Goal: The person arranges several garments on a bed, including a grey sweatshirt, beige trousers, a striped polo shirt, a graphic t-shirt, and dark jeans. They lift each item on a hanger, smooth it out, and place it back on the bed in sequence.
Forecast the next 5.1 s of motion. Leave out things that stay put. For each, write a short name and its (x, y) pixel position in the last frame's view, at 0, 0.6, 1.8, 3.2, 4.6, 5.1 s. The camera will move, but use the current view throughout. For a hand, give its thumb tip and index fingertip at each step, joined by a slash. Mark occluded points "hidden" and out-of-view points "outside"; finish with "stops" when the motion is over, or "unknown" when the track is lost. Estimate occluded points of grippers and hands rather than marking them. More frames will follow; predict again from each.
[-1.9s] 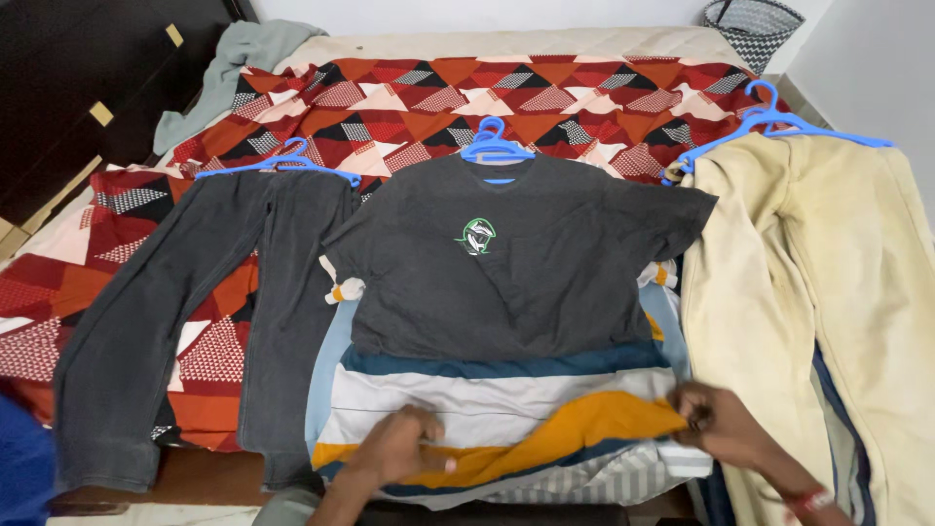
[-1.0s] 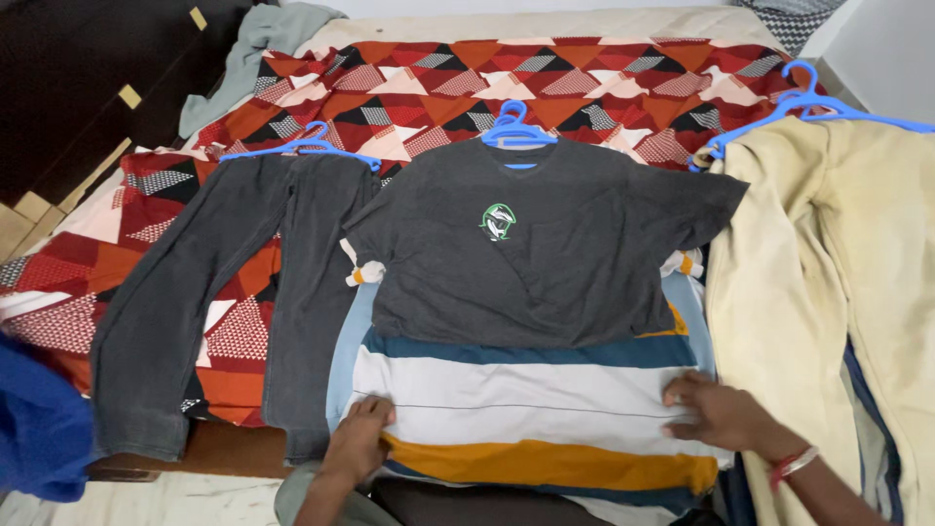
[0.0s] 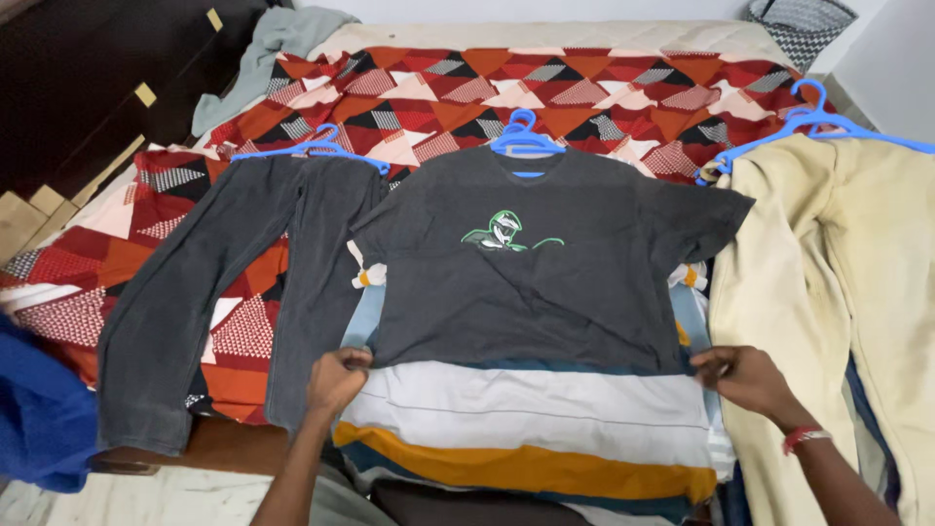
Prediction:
dark motorbike graphic t-shirt: (526, 263) (526, 267) (530, 287) (530, 323) (526, 320) (529, 314)
left hand: (361, 371)/(364, 359) (399, 348)/(387, 343) (392, 401)/(383, 395) (404, 416)/(386, 395) (437, 321)/(426, 286) (436, 330)/(404, 284)
right hand: (695, 378)/(691, 364) (656, 345)/(677, 343) (703, 391)/(709, 383) (645, 476)/(647, 426) (599, 372)/(605, 292) (622, 382)/(642, 296)

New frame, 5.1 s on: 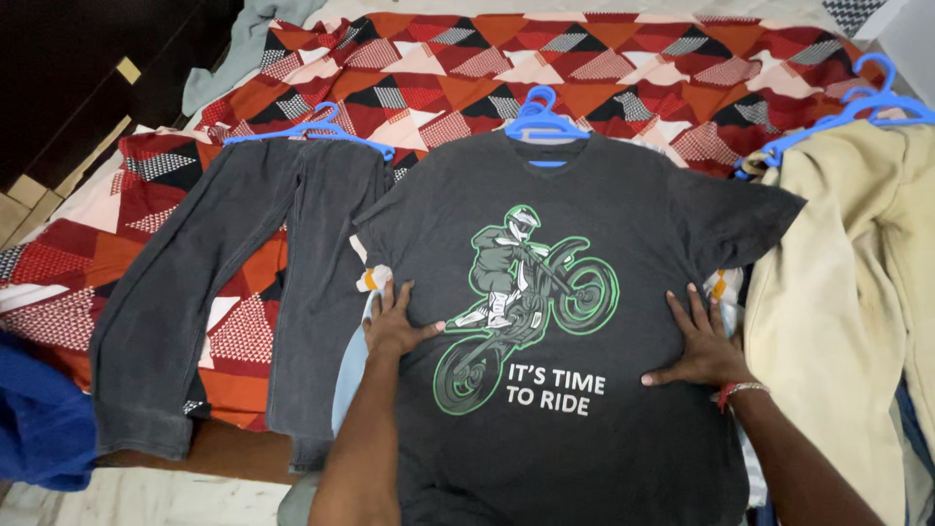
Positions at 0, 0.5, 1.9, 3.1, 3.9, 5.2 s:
dark motorbike graphic t-shirt: (549, 321) (554, 312) (536, 289) stops
dark jeans on a blue hanger: (272, 229) (272, 229) (272, 229) (272, 229) (280, 233) (243, 291)
left hand: (445, 333)/(409, 283) (437, 331)/(406, 298) (315, 396)/(255, 383) (364, 358)/(345, 349) (312, 360)/(291, 358) outside
right hand: (648, 390)/(670, 296) (644, 371)/(657, 309) (431, 353)/(424, 295) (603, 323)/(607, 293) (629, 342)/(641, 290) (293, 285)/(318, 284)

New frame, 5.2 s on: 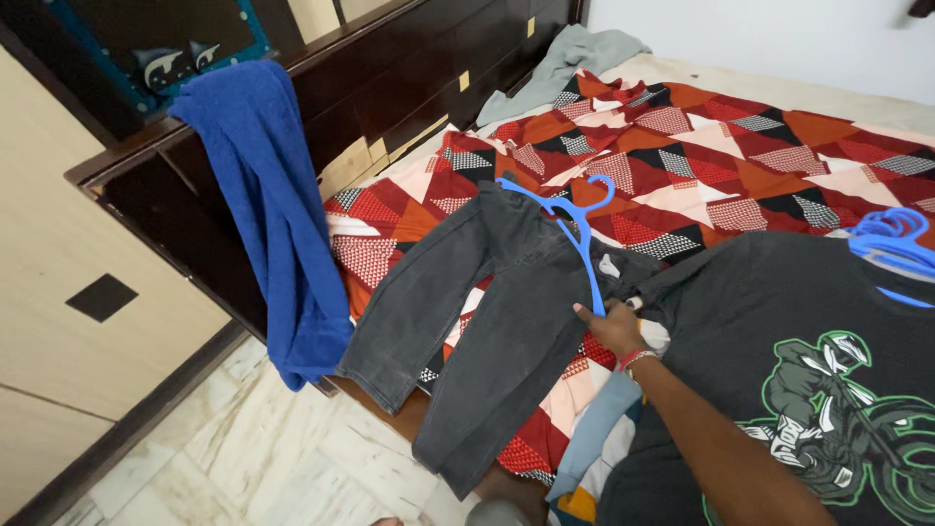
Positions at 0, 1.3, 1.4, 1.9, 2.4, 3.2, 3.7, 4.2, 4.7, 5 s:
dark jeans on a blue hanger: (508, 289) (602, 288) (628, 284) (715, 275) (877, 143) outside outside outside outside outside
left hand: (410, 496)/(400, 491) (494, 152)/(312, 45) (576, 99)/(442, 9) outside unknown
right hand: (576, 307)/(593, 316) outside outside unknown

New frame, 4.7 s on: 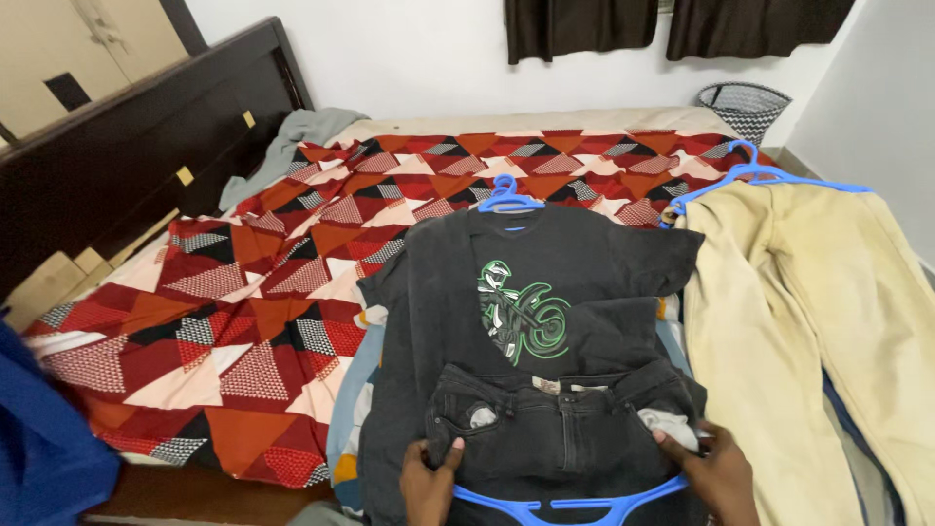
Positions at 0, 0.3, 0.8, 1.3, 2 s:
dark jeans on a blue hanger: (555, 416) (550, 416) (551, 425) (558, 443) (525, 416)
left hand: (458, 443)/(434, 444) (439, 441)/(420, 449) (417, 435)/(413, 462) (437, 452)/(416, 444) (398, 445)/(385, 420)
right hand: (663, 437)/(708, 427) (662, 433)/(685, 425) (680, 413)/(694, 406) (702, 459)/(706, 404) (661, 458)/(645, 399)

